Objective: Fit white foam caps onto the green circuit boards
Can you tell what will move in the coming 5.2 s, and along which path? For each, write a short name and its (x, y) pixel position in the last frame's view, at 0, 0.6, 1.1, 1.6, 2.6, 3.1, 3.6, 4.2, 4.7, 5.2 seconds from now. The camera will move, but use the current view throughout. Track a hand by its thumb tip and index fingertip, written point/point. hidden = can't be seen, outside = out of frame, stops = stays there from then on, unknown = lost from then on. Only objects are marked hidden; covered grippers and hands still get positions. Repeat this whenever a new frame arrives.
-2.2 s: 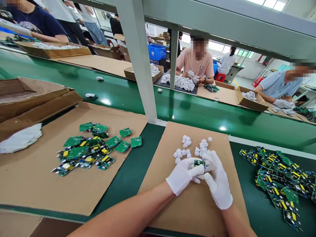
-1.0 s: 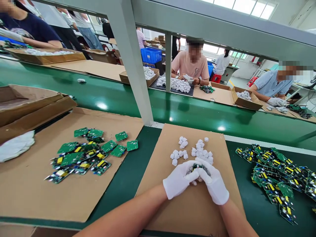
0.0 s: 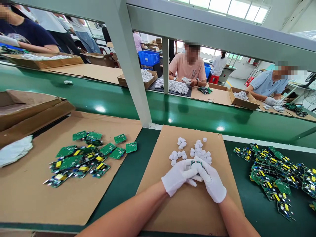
green circuit board: (197, 163) (198, 166) (198, 163) (204, 162) (187, 119) (92, 112) stops
green circuit board: (131, 147) (131, 147) (131, 147) (131, 147) (131, 147) (131, 147) (128, 148) (195, 160) (198, 168) (190, 162)
white foam cap: hidden (197, 172) (198, 170) hidden hidden (92, 110) stops
white foam cap: hidden hidden hidden hidden (211, 162) (212, 167) (214, 168) (218, 167) (223, 163) (199, 165)
left hand: (199, 167)/(202, 167) (204, 176)/(206, 167) (196, 164)/(202, 167) (200, 167)/(203, 167) (185, 119)/(182, 116) (152, 135)/(154, 129) (133, 155)/(136, 141) (195, 160)/(199, 157) (198, 168)/(202, 166) (189, 158)/(197, 159)
right hand: (197, 166)/(193, 157) (198, 166)/(193, 160) (200, 164)/(192, 160) (198, 166)/(193, 156) (207, 161)/(211, 164) (206, 163)/(206, 164) (204, 169)/(206, 165) (215, 156)/(214, 153) (228, 154)/(229, 149) (204, 167)/(199, 159)

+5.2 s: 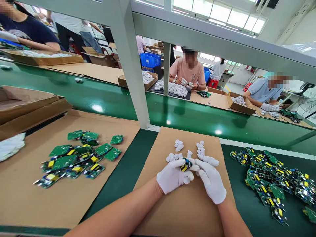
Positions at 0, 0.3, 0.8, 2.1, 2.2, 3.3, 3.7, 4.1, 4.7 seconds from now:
green circuit board: (186, 165) (182, 166) hidden (178, 164) (176, 159) (182, 161) (182, 158) stops
white foam cap: (196, 168) hidden hidden hidden (207, 165) hidden hidden hidden hidden
left hand: (185, 160)/(194, 162) (184, 154)/(190, 162) (189, 162)/(194, 165) (191, 165)/(194, 160) (189, 161)/(192, 159) (186, 155)/(191, 153) (188, 160)/(192, 156) (189, 159)/(191, 155) (188, 161)/(191, 153)
right hand: (200, 171)/(196, 162) (209, 161)/(213, 154) (217, 155)/(222, 149) (198, 161)/(194, 157) (209, 155)/(203, 153) (198, 162)/(195, 157) (199, 162)/(194, 157) (196, 165)/(195, 164) (202, 164)/(198, 160)

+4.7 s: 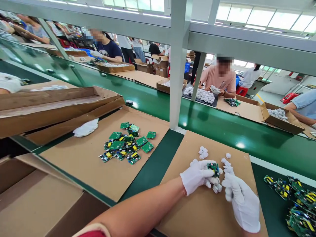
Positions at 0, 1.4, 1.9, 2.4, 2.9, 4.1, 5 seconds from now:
green circuit board: (213, 169) (215, 172) (216, 175) (221, 176) (221, 178) (220, 173) (219, 175)
left hand: (217, 174)/(219, 165) (219, 177)/(223, 170) (224, 180)/(223, 179) (220, 174)/(225, 181) (224, 183)/(226, 182) (224, 178)/(223, 181) (226, 181)/(224, 182)
right hand: (232, 182)/(226, 176) (219, 181)/(219, 172) (215, 180)/(212, 178) (214, 179)/(214, 165) (219, 178)/(214, 166) (218, 178)/(214, 165) (220, 175)/(214, 167)

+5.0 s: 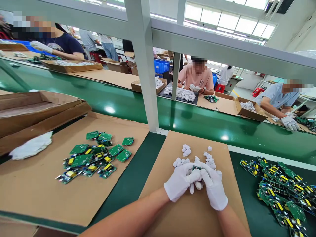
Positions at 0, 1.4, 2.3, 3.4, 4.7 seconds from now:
green circuit board: (197, 169) (192, 161) hidden (168, 127) (168, 127)
green circuit board: (128, 141) (128, 141) (128, 141) (187, 159) (194, 164)
white foam cap: (197, 173) (194, 159) hidden (168, 124) (168, 124)
white foam cap: hidden hidden hidden (209, 178) (212, 171)
left hand: (204, 173)/(204, 174) (194, 157)/(195, 154) (184, 136)/(185, 130) (186, 152)/(191, 148) (199, 170)/(200, 160)
right hand: (201, 168)/(195, 162) (207, 175)/(205, 175) (201, 174)/(198, 178) (199, 176)/(198, 175) (207, 171)/(206, 166)

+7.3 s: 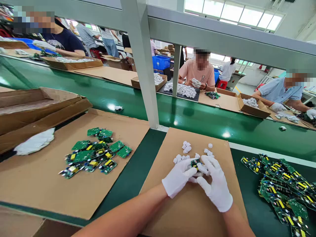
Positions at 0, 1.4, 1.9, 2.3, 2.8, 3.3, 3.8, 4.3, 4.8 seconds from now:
green circuit board: (196, 164) (197, 163) (195, 165) (199, 165) (197, 171) (196, 177) (198, 179) (197, 164) (197, 165)
left hand: (201, 170)/(206, 167) (201, 165)/(199, 174) (203, 169)/(199, 174) (204, 168)/(205, 174) (199, 166)/(201, 171) (199, 168)/(202, 171) (203, 171)/(206, 179) (203, 168)/(205, 172) (203, 169)/(201, 176)
right hand: (199, 172)/(199, 159) (198, 173)/(200, 155) (195, 177)/(197, 157) (200, 168)/(195, 159) (202, 167)/(197, 158) (198, 170)/(194, 160) (199, 171)/(195, 160) (199, 166)/(191, 167) (202, 165)/(191, 163)

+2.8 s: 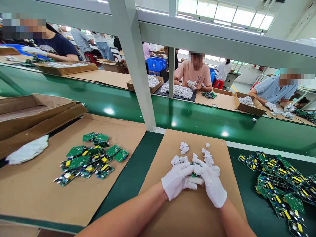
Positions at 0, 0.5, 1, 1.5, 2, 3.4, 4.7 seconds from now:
green circuit board: (195, 171) (194, 177) (195, 179) (194, 164) (194, 165) (196, 163) (196, 163)
left hand: (196, 166)/(199, 171) (196, 168)/(199, 171) (200, 171)/(203, 178) (200, 168)/(203, 172) (200, 169)/(199, 176) (200, 169)/(201, 175) (198, 166)/(203, 168)
right hand: (199, 167)/(195, 158) (195, 170)/(191, 160) (196, 171)/(193, 160) (196, 166)/(189, 167) (199, 165)/(189, 164) (199, 165)/(190, 166) (199, 164)/(191, 166)

